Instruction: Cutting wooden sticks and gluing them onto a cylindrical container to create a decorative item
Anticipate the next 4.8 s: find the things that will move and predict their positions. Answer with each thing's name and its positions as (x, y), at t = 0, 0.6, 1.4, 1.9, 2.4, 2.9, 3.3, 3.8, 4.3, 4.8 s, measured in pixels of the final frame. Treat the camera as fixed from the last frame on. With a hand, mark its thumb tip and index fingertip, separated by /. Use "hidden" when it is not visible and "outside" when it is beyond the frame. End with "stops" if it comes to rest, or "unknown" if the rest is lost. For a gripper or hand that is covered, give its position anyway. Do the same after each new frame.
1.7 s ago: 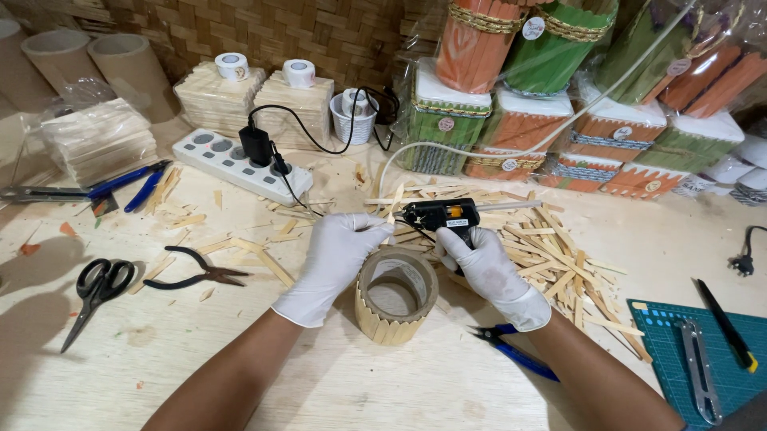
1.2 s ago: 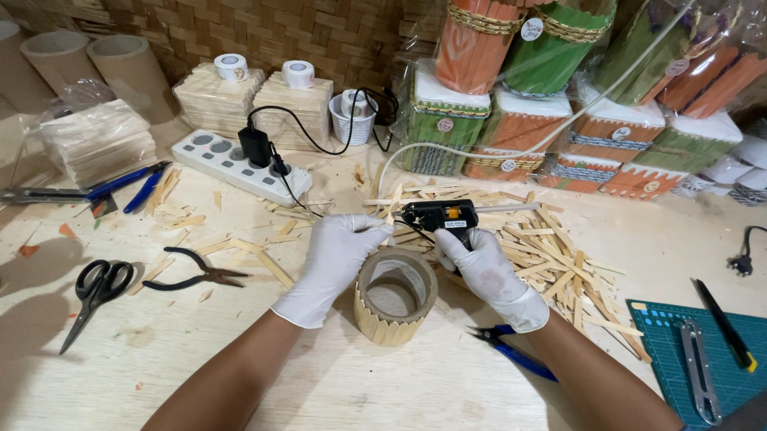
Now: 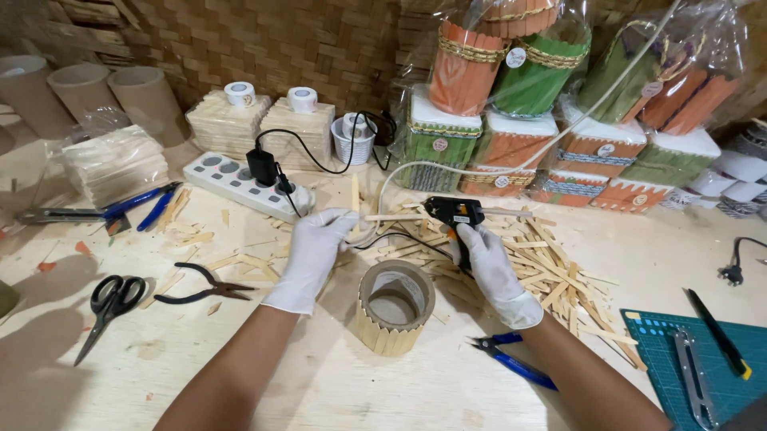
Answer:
black hot glue gun: (455, 212) (393, 209) (383, 222) stops
cardboard cylinder partly covered with sticks: (394, 308) (394, 308) (394, 308) (394, 308) (386, 293) (372, 286) (467, 386) (467, 403) (475, 407) (473, 407)
pointed wooden stick: (355, 201) (221, 156) (344, 181) (483, 286) (603, 387) (637, 419) outside outside outside outside
left hand: (359, 217)/(356, 213) (242, 170)/(241, 162) (353, 198)/(345, 186) (490, 321)/(487, 308) (438, 358)/(430, 296) (406, 356)/(400, 314) outside outside outside outside/(501, 425)
right hand: (462, 221)/(454, 242) (404, 227)/(403, 203) (406, 228)/(396, 218) (476, 332)/(484, 309) outside/(600, 422) outside outside outside outside outside

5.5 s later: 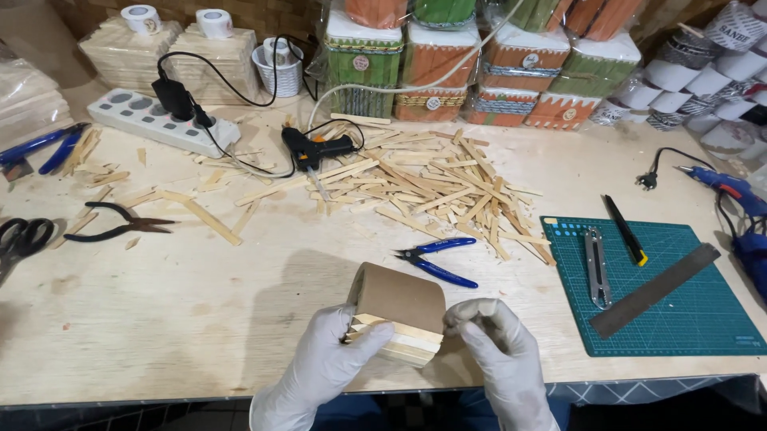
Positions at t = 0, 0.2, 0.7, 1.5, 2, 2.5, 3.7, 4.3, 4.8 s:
cardboard cylinder partly covered with sticks: (397, 311) (397, 312) (399, 315) (399, 317) (397, 315) (399, 314) (324, 280) (342, 222) (338, 221)
pointed wooden stick: (399, 328) (399, 329) (397, 339) (391, 338) (394, 329) (391, 334) (350, 309) (351, 254) (352, 248)
left hand: (389, 325)/(394, 319) (390, 327)/(395, 316) (390, 334)/(396, 320) (390, 350)/(378, 333) (394, 350)/(383, 321) (396, 365)/(386, 321) (345, 328)/(316, 308) (338, 257)/(337, 243) (355, 263)/(344, 239)
right hand: (459, 323)/(456, 318) (430, 338)/(449, 323) (426, 345)/(458, 327) (429, 349)/(457, 330) (414, 366)/(428, 344) (404, 359)/(404, 354) (496, 336)/(500, 325) (476, 327)/(482, 320) (476, 325)/(483, 320)

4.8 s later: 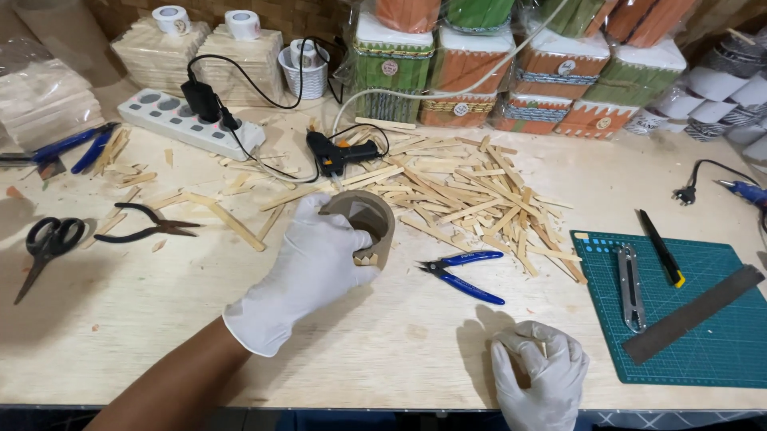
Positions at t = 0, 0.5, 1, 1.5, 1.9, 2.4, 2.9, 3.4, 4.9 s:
cardboard cylinder partly covered with sticks: (358, 230) (344, 233) (343, 238) (343, 238) (343, 238) (343, 238) (343, 238) (343, 238) (393, 265)
pointed wooden stick: (373, 260) (350, 264) (350, 271) (350, 271) (350, 271) (350, 271) (350, 271) (350, 271) (391, 289)
rounded wooden craft stick: hidden hidden hidden hidden hidden (473, 145) (431, 150) (428, 153) (409, 280)
left hand: (375, 273)/(364, 248) (355, 281)/(347, 251) (360, 295)/(354, 240) (427, 419)/(458, 395) (440, 359)/(448, 367) (435, 347)/(445, 343) (438, 342)/(441, 344) (427, 349)/(442, 349) (386, 294)/(389, 265)
right hand: (497, 343)/(505, 338) (495, 343)/(501, 340) (489, 347)/(496, 335) (501, 209)/(500, 210) (455, 158)/(462, 156) (465, 171)/(461, 173) (457, 160)/(454, 159) (440, 167)/(437, 169) (444, 313)/(448, 302)

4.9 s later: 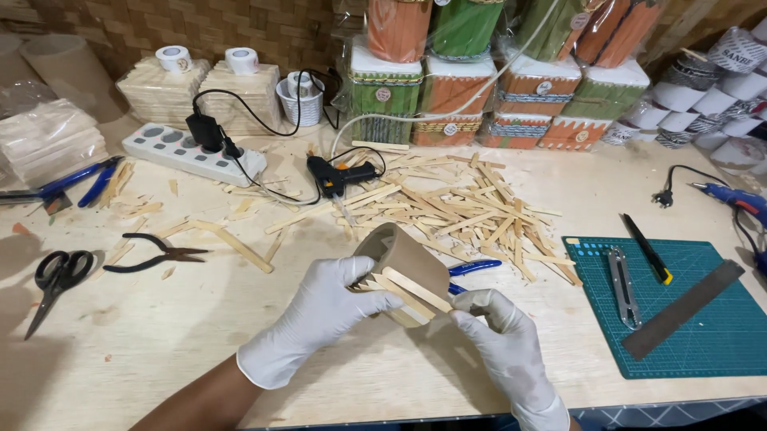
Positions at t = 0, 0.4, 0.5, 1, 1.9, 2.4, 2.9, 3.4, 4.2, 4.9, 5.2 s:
cardboard cylinder partly covered with sticks: (401, 274) (396, 277) (396, 277) (395, 278) (394, 279) (392, 280) (370, 254) (366, 253) (362, 247) (369, 250) (369, 251)
pointed wooden stick: (404, 296) (399, 295) (398, 295) (399, 299) (400, 304) (398, 304) (379, 264) (373, 258) (372, 257) (378, 266) (380, 267)
rounded wooden craft stick: (417, 289) (406, 286) (406, 286) (403, 291) (406, 296) (400, 292) (380, 253) (373, 248) (371, 248) (376, 255) (378, 257)
blue-handled flush cutters: (467, 274) (467, 274) (467, 274) (467, 274) (467, 274) (467, 274) (460, 279) (455, 279) (420, 303) (422, 294) (421, 295)
left hand: (398, 301)/(399, 274) (395, 298)/(393, 283) (395, 296)/(391, 285) (390, 285)/(379, 297) (386, 286)/(371, 299) (387, 289)/(361, 303) (355, 249)/(358, 247) (349, 246)/(349, 253) (345, 251)/(349, 239) (352, 257)/(357, 247) (354, 259)/(359, 253)
right hand: (453, 317)/(456, 306) (442, 315)/(444, 307) (441, 317)/(443, 306) (438, 317)/(441, 311) (431, 326)/(443, 311) (424, 316)/(431, 301) (455, 304)/(465, 272) (457, 300)/(462, 247) (430, 309)/(406, 304) (424, 308)/(409, 309) (422, 310)/(413, 328)

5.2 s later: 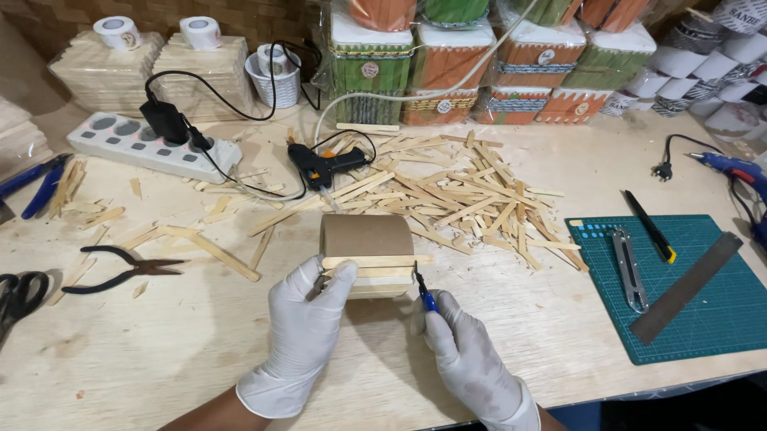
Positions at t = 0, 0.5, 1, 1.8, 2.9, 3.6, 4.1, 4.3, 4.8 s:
cardboard cylinder partly covered with sticks: (367, 254) (371, 258) (365, 247) hidden (293, 250) stops
pointed wooden stick: (380, 272) (384, 275) (383, 268) hidden (328, 267) stops
rounded wooden craft stick: (378, 261) (382, 264) (410, 238) hidden (426, 263) (421, 258) stops
blue-handled flush cutters: (427, 298) (431, 299) (452, 290) (485, 245) (507, 258) (483, 276) (470, 276) stops
left hand: (351, 266)/(356, 257) (355, 273)/(356, 250) (354, 267)/(351, 266) (374, 248)/(357, 183) (421, 255)/(438, 276) (418, 262)/(427, 267) (416, 265)/(428, 265) (417, 264)/(431, 262) (417, 266)/(431, 258)
right hand: (429, 317)/(419, 332) (434, 314)/(428, 329) (456, 300)/(432, 297) (491, 259)/(479, 245) (491, 258)/(508, 256) (472, 284)/(479, 273) (462, 285)/(474, 287) (458, 283)/(476, 283) (456, 283)/(447, 256)

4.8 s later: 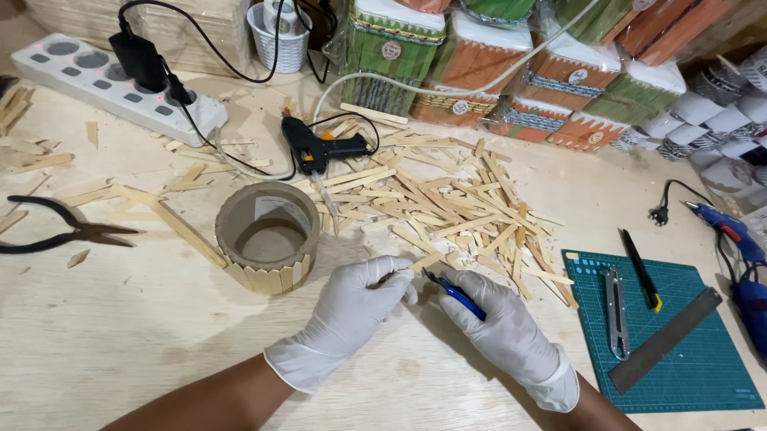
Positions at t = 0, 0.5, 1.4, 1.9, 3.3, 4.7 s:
rounded wooden craft stick: (410, 269) (414, 272) (392, 249) (404, 267) (420, 281) (438, 307)
blue-handled flush cutters: (455, 295) (455, 296) (463, 298) (465, 303) (457, 306) (490, 272)
left hand: (405, 277)/(421, 269) (410, 279)/(424, 275) (390, 256)/(398, 273) (412, 275)/(413, 263) (420, 289)/(426, 284) (440, 318)/(443, 305)
right hand: (443, 301)/(437, 269) (440, 302)/(449, 303) (456, 308)/(467, 283) (457, 311)/(466, 302) (446, 309)/(443, 289) (456, 299)/(462, 291)

